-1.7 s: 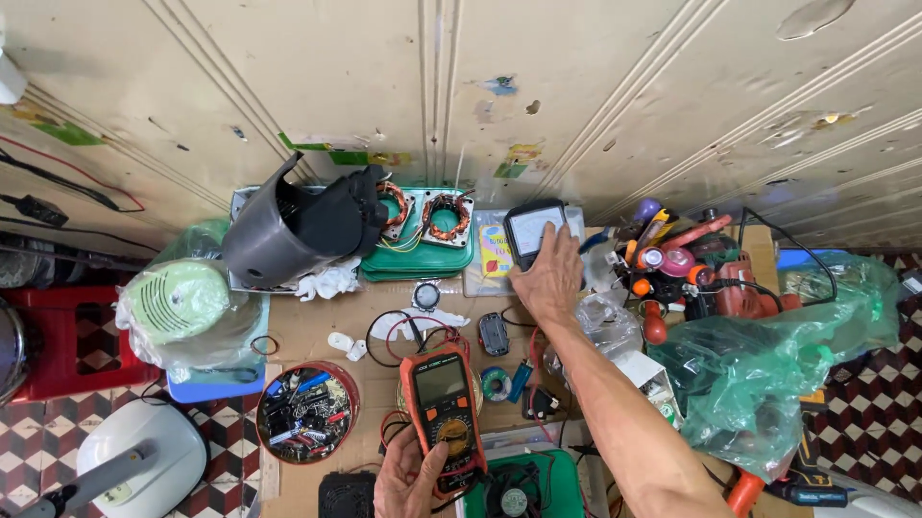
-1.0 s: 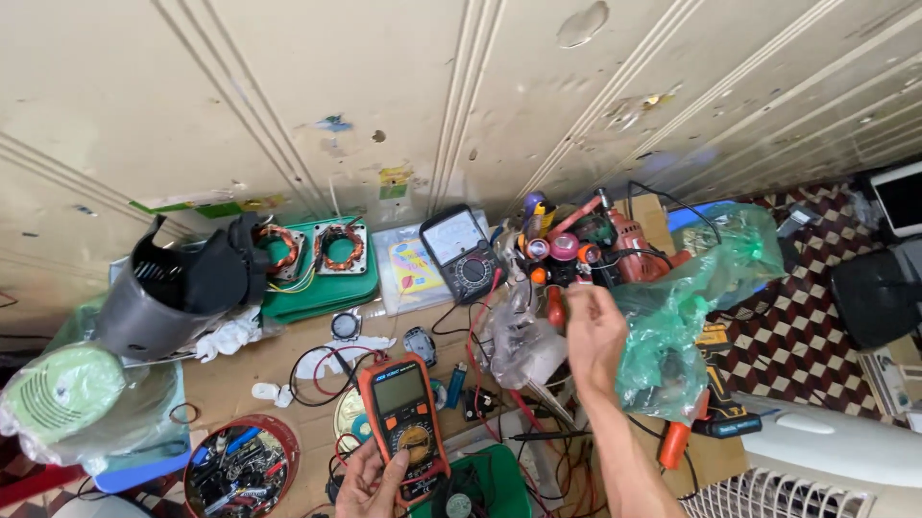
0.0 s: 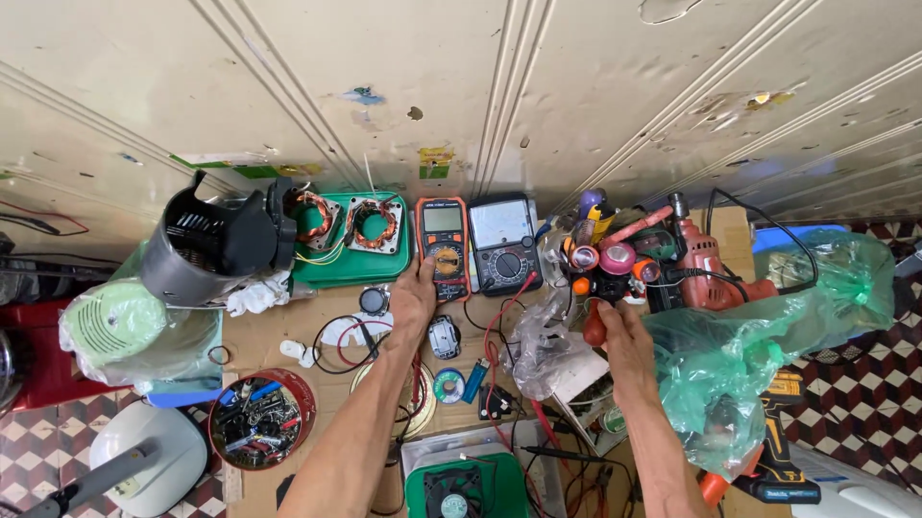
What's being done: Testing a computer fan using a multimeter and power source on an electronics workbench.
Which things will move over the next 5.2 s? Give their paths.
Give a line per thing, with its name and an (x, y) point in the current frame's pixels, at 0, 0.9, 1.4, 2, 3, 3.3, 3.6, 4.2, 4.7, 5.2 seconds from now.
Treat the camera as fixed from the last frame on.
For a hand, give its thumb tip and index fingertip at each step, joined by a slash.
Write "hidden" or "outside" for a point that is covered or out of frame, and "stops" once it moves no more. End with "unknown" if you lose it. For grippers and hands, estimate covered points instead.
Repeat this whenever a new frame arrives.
red test probe with lead: hidden hidden hidden hidden hidden (382, 433) (517, 408) outside (479, 512) outside
black test probe with lead: hidden hidden hidden hidden hidden (361, 427) (524, 423) (597, 503) (487, 503) (415, 504)
left hand: (429, 257)/(419, 255) (441, 306)/(447, 320) (366, 407)/(381, 414) (302, 369)/(342, 373) (346, 326)/(385, 321) (336, 426)/(390, 470) (270, 397)/(309, 384) outside outside/(497, 484) (374, 485)/(404, 474)
right hand: (606, 305)/(605, 304) (395, 380)/(387, 375) (414, 316)/(400, 341) (460, 281)/(454, 296) (361, 420)/(354, 419) (433, 385)/(405, 394) (515, 391)/(496, 401) (572, 517)/(562, 479) outside/(487, 500) (445, 276)/(456, 268)

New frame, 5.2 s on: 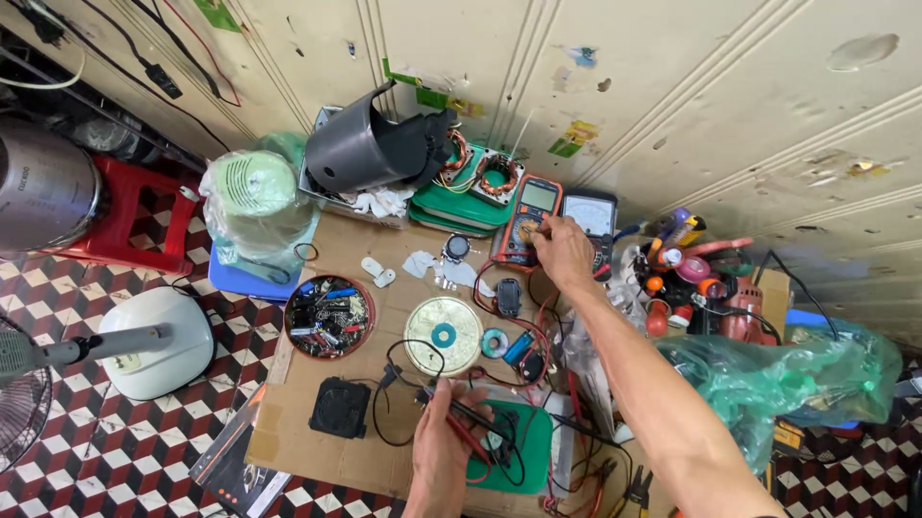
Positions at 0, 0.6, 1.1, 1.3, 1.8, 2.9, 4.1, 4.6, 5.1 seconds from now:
red test probe with lead: (464, 432) (481, 395) (490, 394) (508, 372) (508, 380) (510, 382) (511, 385) (514, 336) (681, 392)
black test probe with lead: (470, 413) (495, 381) (505, 382) (525, 364) (528, 370) (531, 371) (531, 373) (526, 329) (709, 395)
left hand: (439, 385)/(462, 387) (462, 347)/(483, 354) (475, 346)/(497, 351) (495, 321)/(519, 334) (497, 331)/(521, 344) (505, 336)/(525, 346) (504, 339)/(524, 344) (519, 334)/(524, 319) (505, 420)/(521, 387)
right hand: (534, 236)/(544, 232) (528, 235)/(540, 234) (531, 233)/(542, 240) (532, 231)/(540, 241) (528, 234)/(542, 231) (529, 234)/(537, 228) (532, 236)/(537, 227) (532, 345)/(530, 309) (696, 417)/(698, 381)

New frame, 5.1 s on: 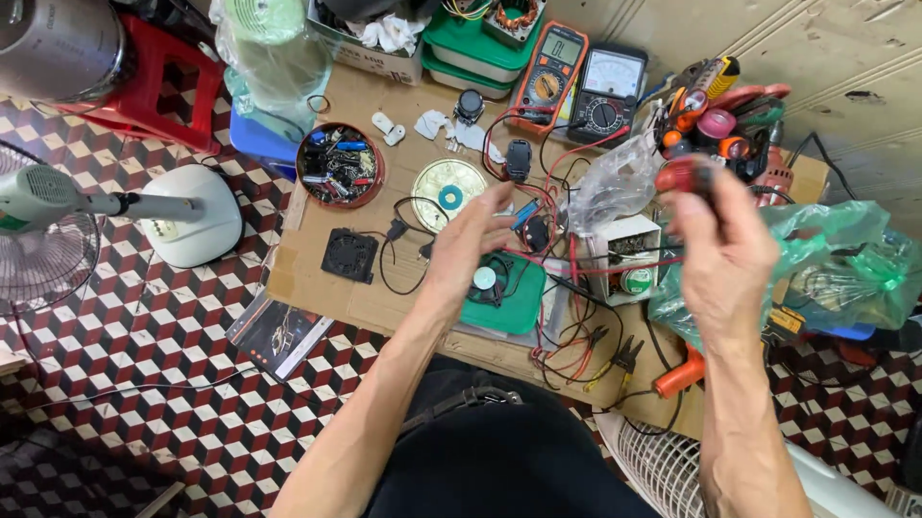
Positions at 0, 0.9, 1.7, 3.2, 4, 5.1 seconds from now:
red test probe with lead: (674, 178) (815, 334) (618, 316) (581, 384) (565, 388) (556, 389)
black test probe with lead: (703, 178) (823, 355) (639, 322) (573, 385) (551, 379) (537, 380)
left hand: (491, 201)/(515, 190) (542, 295)/(518, 261) (506, 338)/(524, 337) (523, 363)/(519, 353) (512, 357)/(520, 348) (518, 356)/(525, 346)
right hand: (685, 202)/(694, 165) (814, 348)/(824, 334) (619, 332)/(614, 316) (545, 384)/(548, 393) (551, 388)/(551, 377) (543, 392)/(538, 366)

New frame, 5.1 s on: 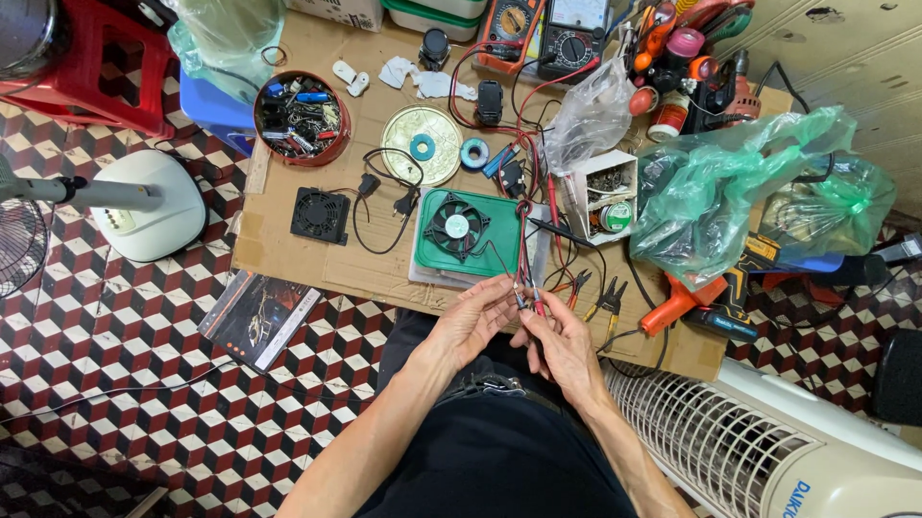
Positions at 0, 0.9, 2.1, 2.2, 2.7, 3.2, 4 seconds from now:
red test probe with lead: (540, 309) (540, 306) (537, 295) (533, 301) (528, 299) (588, 306) (530, 320)
left hand: (501, 285)/(507, 278) (511, 288)/(514, 276) (501, 284)/(501, 270) (501, 283)/(500, 271) (502, 283)/(499, 270) (491, 272)/(487, 259) (495, 281)/(492, 265)
right hand: (527, 310)/(521, 291) (529, 306)/(521, 295) (531, 297)/(544, 273) (536, 291)/(537, 273) (532, 296)/(528, 277) (582, 306)/(583, 293) (516, 287)/(507, 272)

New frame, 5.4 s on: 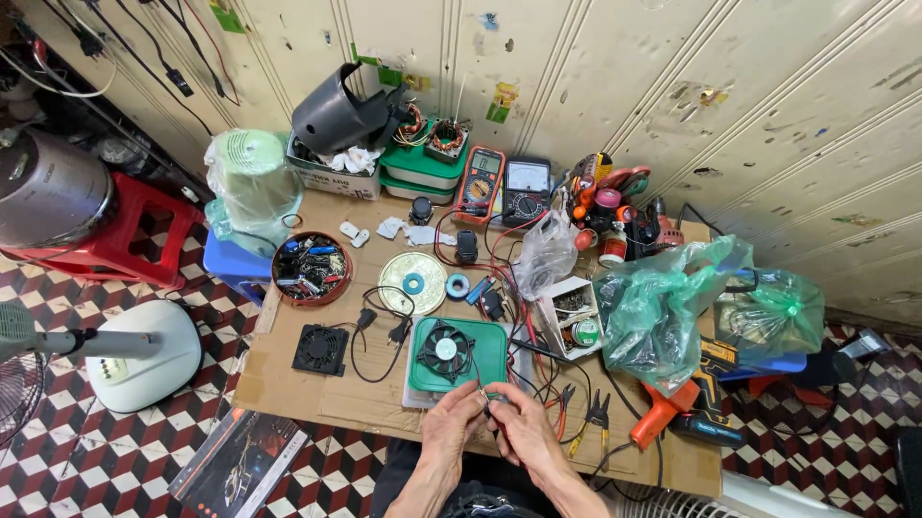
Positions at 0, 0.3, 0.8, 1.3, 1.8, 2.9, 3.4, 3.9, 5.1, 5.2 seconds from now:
red test probe with lead: (498, 410) (500, 408) (506, 413) (501, 397) (491, 403) (505, 205) (494, 197) (495, 192) (512, 382) (514, 397)
black test probe with lead: (488, 417) (491, 416) (496, 420) (492, 410) (484, 418) (496, 420) (498, 429) (497, 429) (498, 397) (498, 402)
black computer fan with pale hub label: (445, 350) (445, 350) (444, 349) (447, 351) (442, 353) (454, 363) (457, 391) (458, 394) (454, 347) (456, 349)
left hand: (477, 397)/(475, 386) (478, 399)/(475, 385) (481, 396)/(479, 383) (476, 382)/(478, 370) (472, 385)/(476, 376) (478, 392)/(479, 386) (484, 419)/(487, 411) (479, 418)/(484, 412) (487, 362)/(494, 360) (488, 365)/(493, 362)
right hand: (493, 404)/(485, 391) (495, 404)/(486, 392) (494, 401)/(495, 406) (491, 385)/(490, 392) (483, 388)/(481, 396) (492, 202)/(497, 204) (482, 195)/(497, 197) (484, 191)/(496, 197) (513, 367)/(507, 356) (515, 370)/(505, 364)

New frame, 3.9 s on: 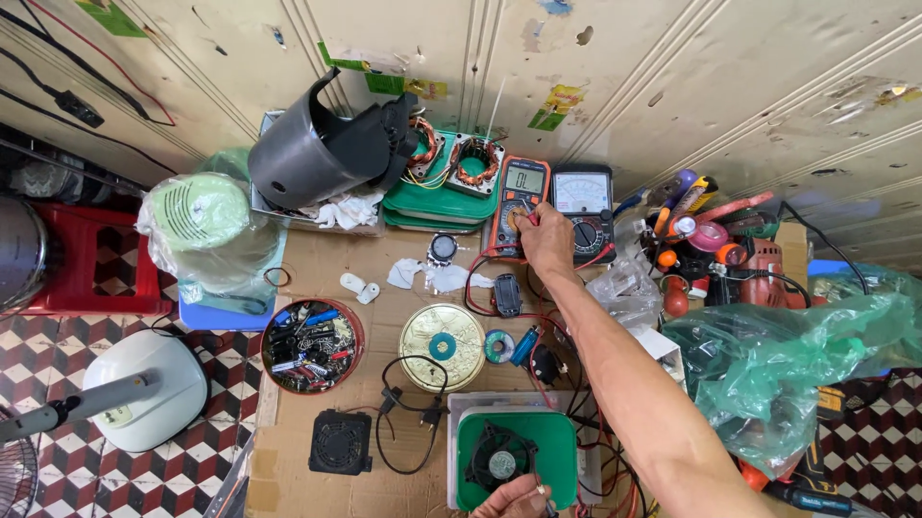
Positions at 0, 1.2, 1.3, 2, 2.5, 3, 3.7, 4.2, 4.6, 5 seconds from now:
red test probe with lead: (532, 217) outside outside outside outside outside (556, 513) (557, 513) (557, 511) (572, 510)
black test probe with lead: (552, 509) outside outside (556, 501) (556, 502) (551, 497) (543, 492) (543, 493) (542, 491) outside
left hand: (530, 497)/(534, 483) (546, 480)/(552, 463) (549, 482)/(551, 465) (544, 482)/(545, 462) (544, 482)/(545, 463) (541, 479)/(543, 463) (533, 473)/(532, 459) stops
right hand: (517, 217)/(532, 223) (588, 509)/(573, 477) (591, 513)/(572, 486) (576, 508)/(559, 487) (572, 505)/(558, 485) (567, 499)/(555, 480) (557, 493)/(545, 476) (558, 492)/(547, 475) (557, 492)/(546, 474) (568, 480)/(555, 468)

